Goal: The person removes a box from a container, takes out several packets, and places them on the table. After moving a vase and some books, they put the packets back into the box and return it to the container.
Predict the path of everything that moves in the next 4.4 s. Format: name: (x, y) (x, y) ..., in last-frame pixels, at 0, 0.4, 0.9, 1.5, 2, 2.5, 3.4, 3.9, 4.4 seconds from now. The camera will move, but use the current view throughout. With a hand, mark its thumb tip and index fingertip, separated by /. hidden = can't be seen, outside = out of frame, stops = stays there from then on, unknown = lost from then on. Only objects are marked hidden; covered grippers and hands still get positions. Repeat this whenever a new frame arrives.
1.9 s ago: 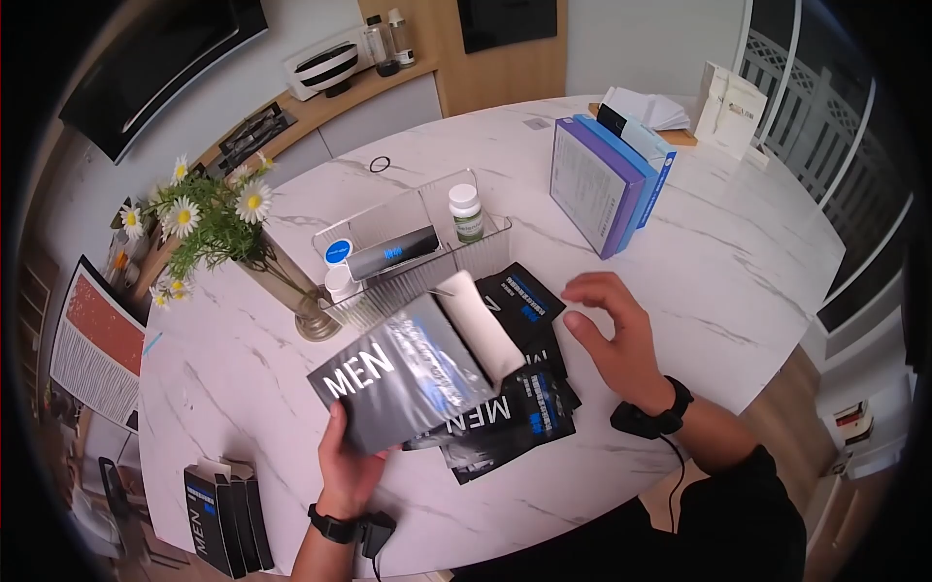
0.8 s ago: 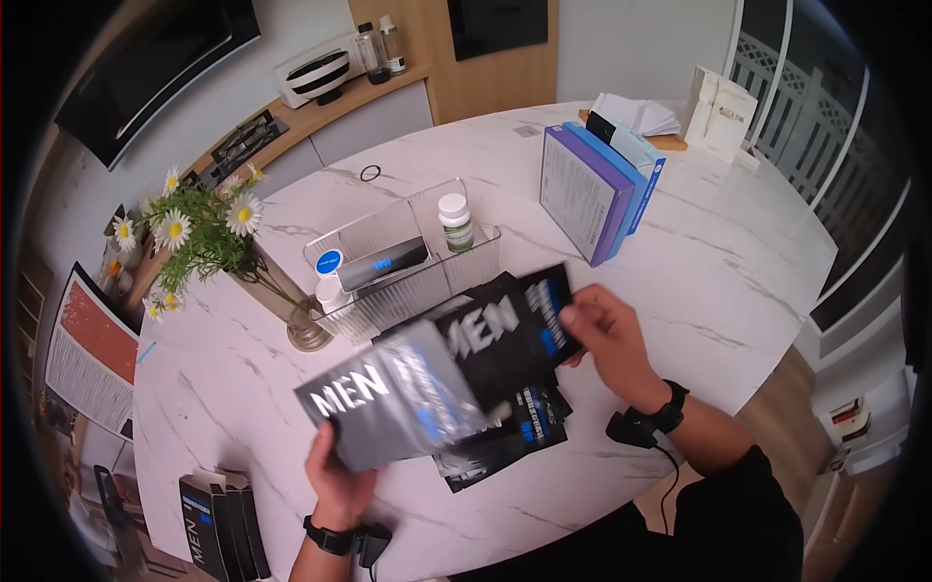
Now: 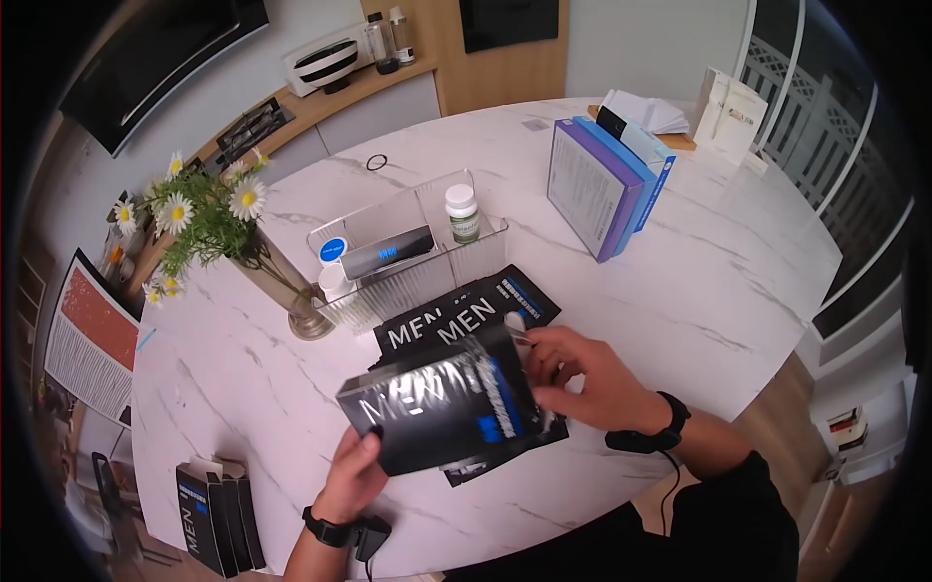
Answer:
black MEN face mask box: (434, 407) (409, 403) (428, 407) (330, 360) (446, 413) (408, 395) (432, 409) (452, 417) (388, 380)
black MEN mask packet: hidden (516, 369) (531, 359) (484, 314) (475, 310) (475, 310) (475, 310) (475, 310) hidden
black MEN mask packet: hidden hidden hidden hidden hidden (526, 340) hidden hidden (513, 424)
left hand: (369, 437)/(395, 401) (328, 424)/(362, 398) (360, 434)/(385, 394) (277, 394)/(300, 380) (385, 451)/(397, 404) (335, 419)/(362, 392) (363, 441)/(381, 396) (386, 468)/(396, 411) (315, 412)/(337, 385)
right hand: (537, 396)/(525, 342) (556, 343)/(551, 321) (531, 382)/(534, 365) (552, 324)/(547, 301) (540, 390)/(525, 338) (564, 330)/(568, 309) (537, 393)/(526, 348) (539, 401)/(522, 346) (585, 309)/(582, 315)

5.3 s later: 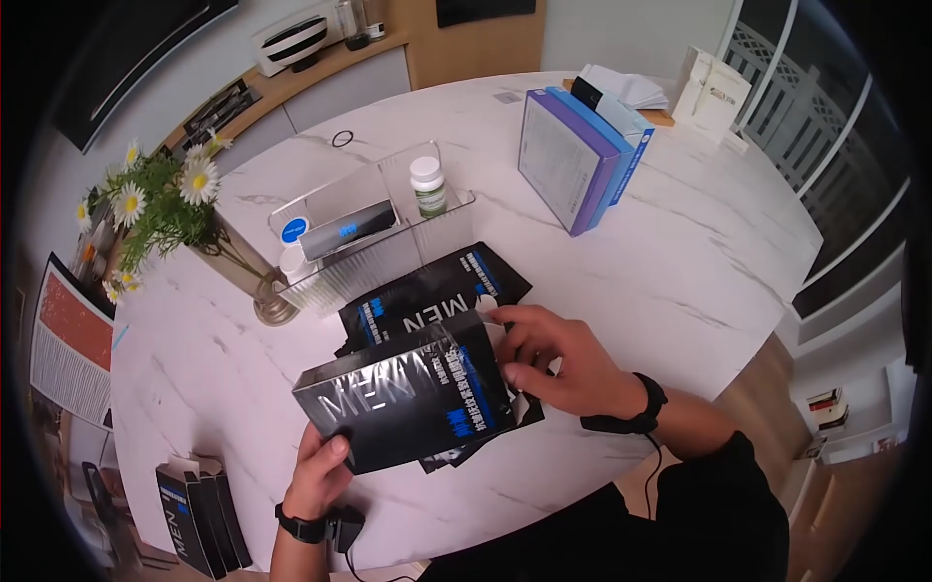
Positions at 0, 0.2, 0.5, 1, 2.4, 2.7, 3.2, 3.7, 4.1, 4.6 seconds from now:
black MEN face mask box: (403, 397) (410, 401) (422, 398) (358, 377) (397, 392) (267, 343) (399, 394) (420, 411) (362, 378) (272, 334)
black MEN mask packet: hidden hidden hidden (468, 336) hidden (465, 369) stops
black MEN mask packet: hidden hidden hidden hidden (491, 346) (479, 271) (423, 303) stops
black MEN mask packet: hidden hidden hidden hidden hidden hidden hidden hidden (491, 322) (489, 288)
left hand: (337, 442)/(350, 388) (342, 448)/(358, 391) (358, 460)/(365, 397) (287, 414)/(311, 383) (337, 448)/(347, 389) (232, 409)/(240, 387) (329, 432)/(344, 386) (363, 463)/(366, 398) (295, 416)/(320, 377) (234, 395)/(246, 376)
right hand: (511, 376)/(495, 317) (510, 381)/(490, 319) (508, 374)/(498, 316) (516, 360)/(511, 319) (511, 361)/(507, 320) (566, 266)/(559, 275) (507, 367)/(494, 315) (504, 380)/(494, 310) (532, 307)/(530, 320) (570, 266)/(553, 267)

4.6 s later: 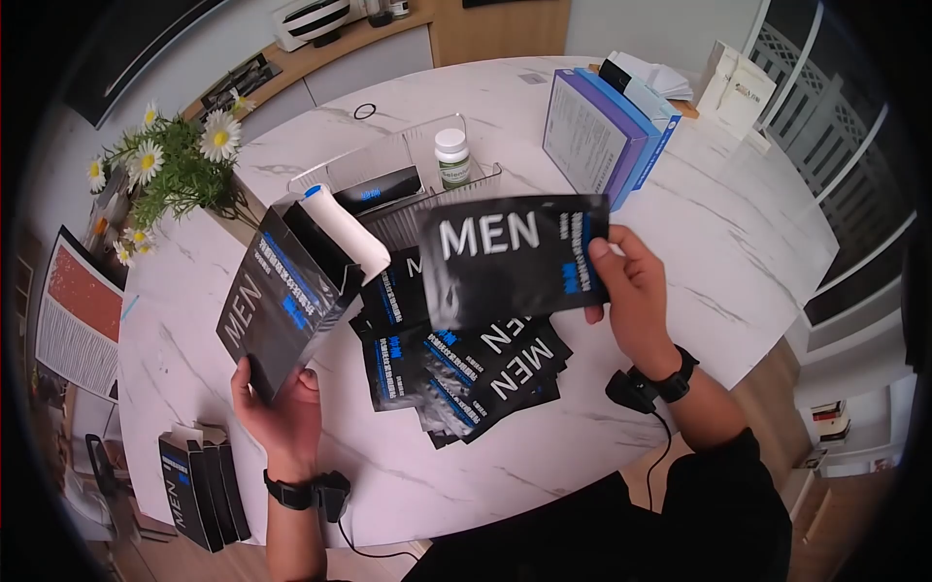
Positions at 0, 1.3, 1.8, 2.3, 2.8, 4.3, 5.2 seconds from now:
black MEN face mask box: (285, 298) (426, 375) (371, 342) (374, 341) (376, 334) (409, 366) (436, 380)
black MEN mask packet: (514, 258) hidden (510, 367) (510, 367) hidden hidden hidden
black MEN mask packet: hidden hidden (507, 275) (509, 288) (425, 272) stops
left hand: (243, 360)/(256, 340) (363, 425)/(372, 362) (291, 384)/(316, 346) (299, 385)/(323, 356) (295, 370)/(321, 342) (344, 414)/(364, 359) (379, 435)/(383, 375)
right hand: (596, 241)/(579, 241) (527, 358)/(519, 315) (566, 272)/(565, 268) (569, 280)/(563, 281) (550, 296)/(543, 249) (522, 355)/(513, 288) (532, 340)/(523, 273)

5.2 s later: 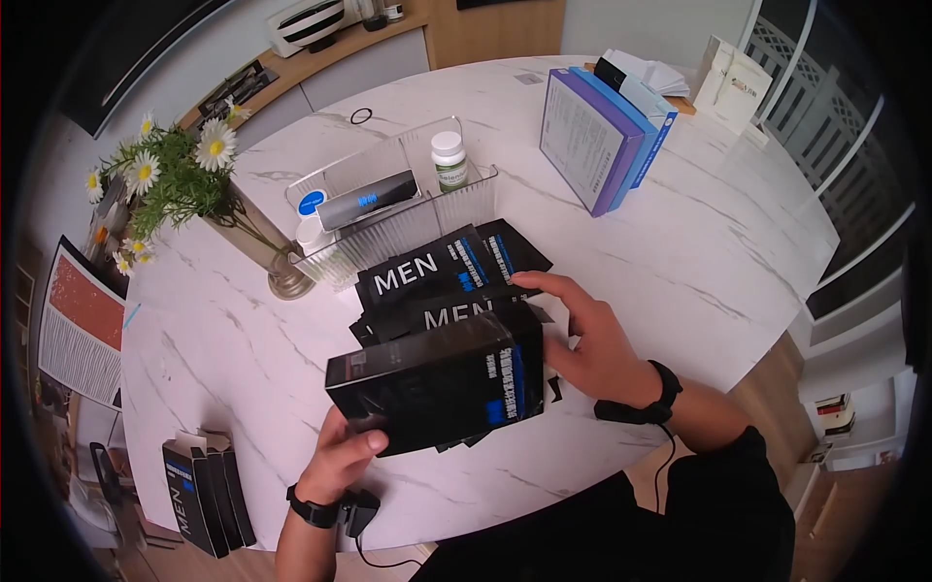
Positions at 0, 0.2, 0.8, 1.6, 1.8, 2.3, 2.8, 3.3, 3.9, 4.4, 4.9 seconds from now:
black MEN face mask box: (437, 384) (398, 372) (128, 458) (173, 502) (178, 500) stops
white pill bottle with green label: (449, 162) (449, 162) (449, 162) (449, 162) (449, 162) (449, 162) (449, 162) (449, 162) (449, 162) (444, 146) (422, 117)
left hand: (381, 440)/(384, 380) (323, 412)/(346, 364) (149, 518)/(123, 508) (179, 549)/(158, 531) (186, 545)/(170, 528) (186, 570)/(158, 537) (335, 338)/(357, 337) (335, 345)/(356, 342) stops
right hand: (532, 342)/(522, 274) (542, 316)/(532, 265) (538, 326)/(526, 304) (534, 322)/(520, 318) (533, 325)/(519, 321) (533, 327)/(524, 321) (537, 332)/(521, 327) (523, 317)/(513, 312) (407, 158)/(400, 138) (443, 161)/(432, 136) (393, 76)/(400, 43)

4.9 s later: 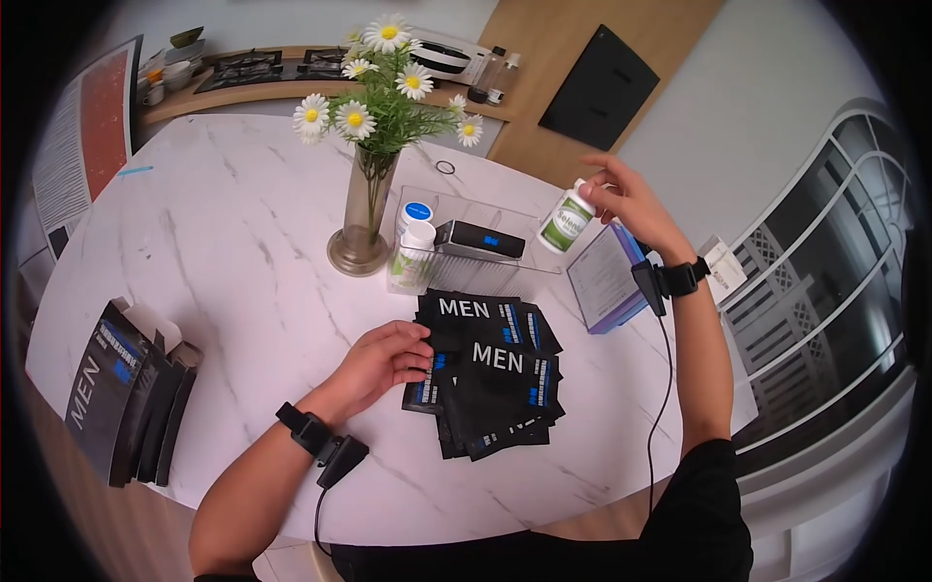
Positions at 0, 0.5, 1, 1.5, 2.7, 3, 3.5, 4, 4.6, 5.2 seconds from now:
black MEN face mask box: (481, 243) (481, 243) (481, 243) (481, 243) (478, 244) (519, 200) (478, 361) (471, 389) stops
white pill bottle with green label: (568, 217) (454, 317) (357, 288) (361, 277) (368, 270) stops
left hand: (415, 333)/(427, 335) (456, 359)/(442, 300) (374, 310)/(357, 272) (376, 295)/(364, 261) (403, 329)/(419, 329) (403, 328)/(418, 329) (449, 354)/(448, 342) (461, 372)/(457, 359) (443, 363)/(445, 349) (455, 372)/(454, 348)
right hand: (585, 189)/(583, 166) (457, 299)/(457, 254) (563, 372)/(557, 346) (605, 402)/(605, 383) (492, 262)/(485, 224) (566, 192)/(571, 157) (557, 349)/(540, 328) (562, 390)/(549, 344) (559, 380)/(555, 366) (542, 395)/(548, 382)

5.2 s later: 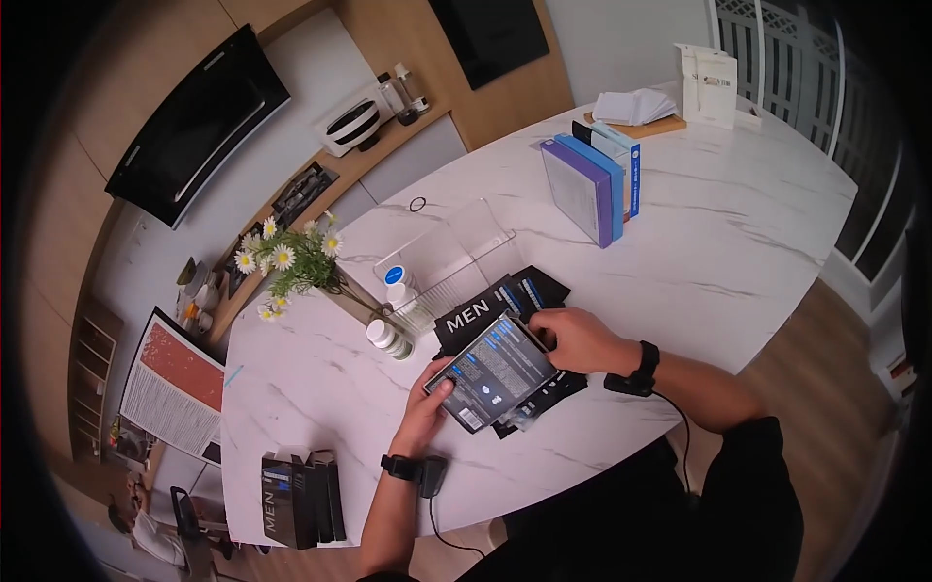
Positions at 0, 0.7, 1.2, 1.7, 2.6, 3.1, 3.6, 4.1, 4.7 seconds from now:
black MEN face mask box: (491, 372) (471, 359) (452, 368) (483, 390) (475, 368) (477, 375) (468, 374) (417, 356) (480, 374)
black MEN mask packet: hidden (526, 293) (496, 295) (496, 295) (496, 295) (496, 295) (496, 295) hidden hidden
black MEN mask packet: hidden hidden hidden hidden hidden hidden (496, 312) (462, 293) (462, 293)
left hand: (450, 381)/(456, 359) (416, 365)/(436, 351) (394, 362)/(419, 353) (417, 376)/(436, 364) (410, 370)/(426, 350) (418, 374)/(437, 355) (405, 371)/(427, 355) (365, 364)/(386, 347) (412, 372)/(434, 356)
right hand: (536, 357)/(540, 342) (556, 269)/(561, 289) (539, 305)/(537, 289) (532, 348)/(533, 323) (530, 337)/(518, 302) (533, 349)/(516, 318) (534, 332)/(537, 311) (544, 300)/(540, 282) (537, 336)/(539, 308)

